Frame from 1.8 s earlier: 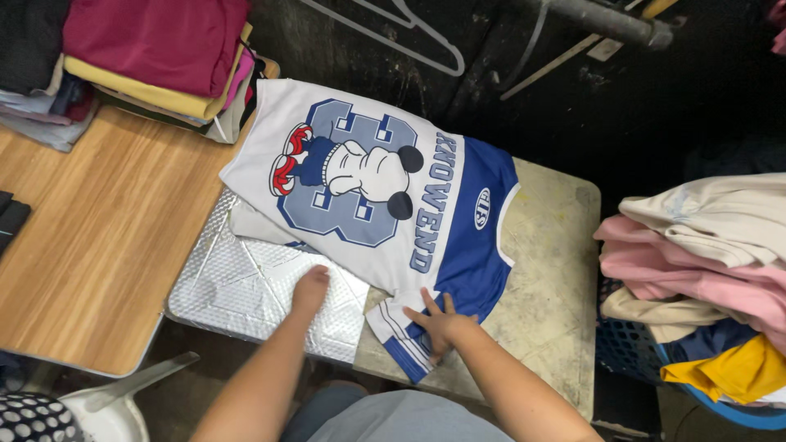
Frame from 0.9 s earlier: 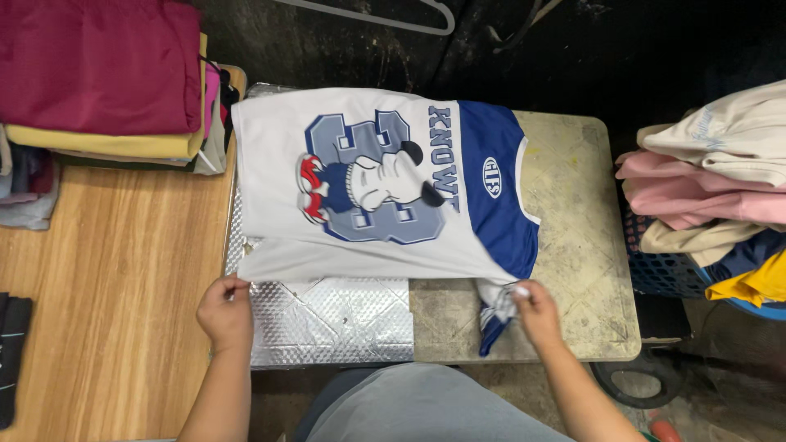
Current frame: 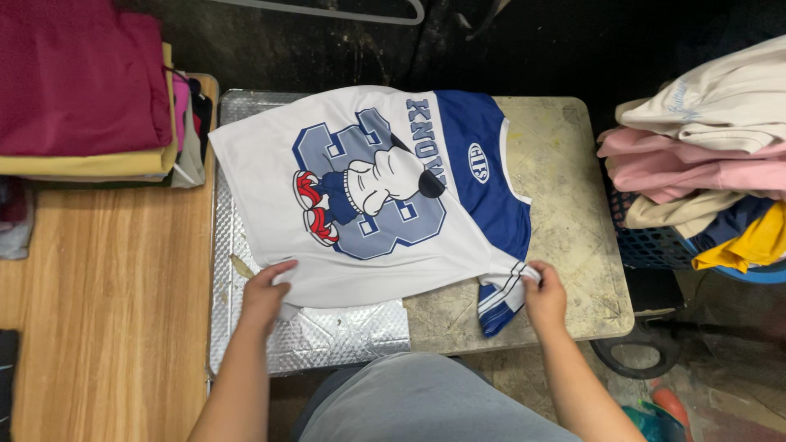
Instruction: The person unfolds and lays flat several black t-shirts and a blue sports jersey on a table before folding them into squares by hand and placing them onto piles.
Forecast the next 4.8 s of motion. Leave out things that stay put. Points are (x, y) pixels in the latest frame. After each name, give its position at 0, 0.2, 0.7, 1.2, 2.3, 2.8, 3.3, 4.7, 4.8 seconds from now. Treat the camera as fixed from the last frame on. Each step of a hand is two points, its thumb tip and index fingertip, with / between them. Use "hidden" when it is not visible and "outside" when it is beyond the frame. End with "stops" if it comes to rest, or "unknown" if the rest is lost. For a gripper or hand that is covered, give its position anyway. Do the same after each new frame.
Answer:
blue and white sports jersey: (375, 203) (375, 187) (379, 192) (375, 188) (389, 152) (436, 8) (402, 91) (408, 220) (407, 205)
left hand: (288, 288)/(288, 267) (246, 274)/(240, 255) (247, 277)/(242, 264) (241, 270)/(236, 263) (182, 100)/(183, 84) outside (204, 75)/(203, 62) (236, 298)/(241, 293) (232, 251)/(236, 248)
right hand: (522, 277)/(528, 268) (538, 256)/(547, 238) (522, 257)/(511, 249) (515, 268)/(509, 262) (613, 124)/(610, 110) (764, 104)/(759, 65) (650, 65)/(654, 50) (572, 285)/(562, 270) (567, 228)/(556, 215)

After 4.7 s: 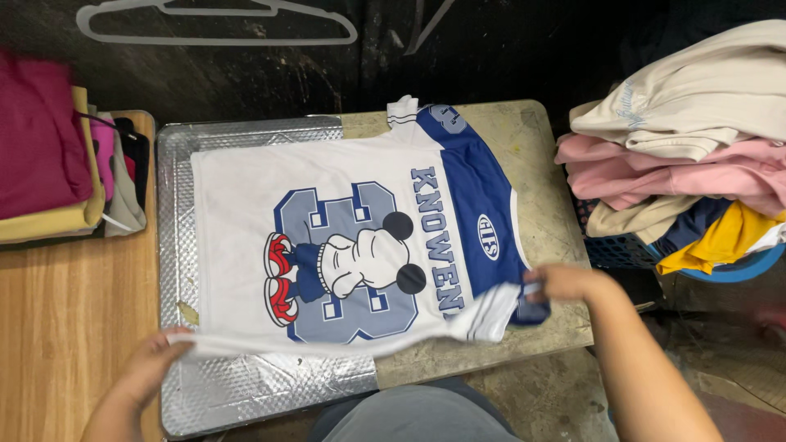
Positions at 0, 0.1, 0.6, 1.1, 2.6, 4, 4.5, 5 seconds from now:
blue and white sports jersey: (362, 246) (359, 232) (352, 210) (348, 213) (357, 281) (360, 271) (356, 275) (359, 263)
left hand: (189, 342)/(196, 335) (180, 295)/(186, 290) (216, 273)/(176, 252) (212, 293)/(180, 261) (210, 382)/(202, 361) (418, 342)/(422, 332) (221, 319)/(212, 317) (227, 196)/(226, 179)
right hand: (531, 301)/(523, 284) (523, 243)/(512, 229) (497, 235)/(512, 216) (506, 230)/(516, 216) (520, 317)/(512, 303) (508, 334)/(496, 328) (460, 247)/(460, 247) (440, 154)/(453, 145)

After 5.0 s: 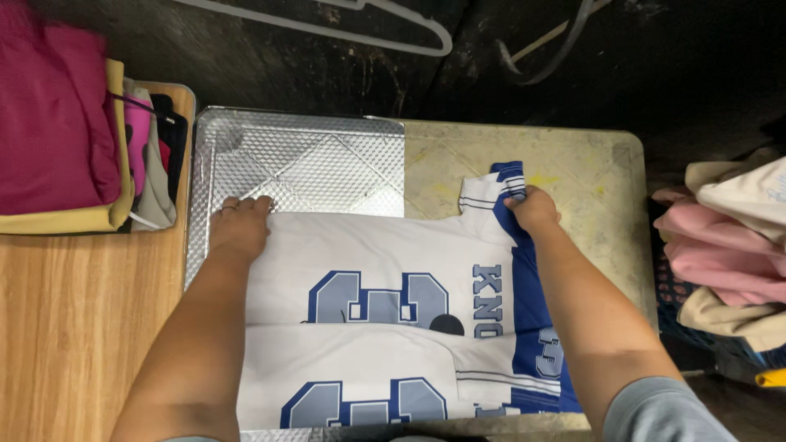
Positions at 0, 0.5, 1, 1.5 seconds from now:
blue and white sports jersey: (395, 313) (407, 371) (390, 376) (389, 381)
left hand: (263, 226)/(264, 206) (220, 334)/(233, 331) (222, 408)/(233, 398) (241, 389)/(179, 378)
right hand: (506, 202)/(522, 192) (619, 321)/(606, 294) (565, 378)/(571, 362) (506, 378)/(525, 343)

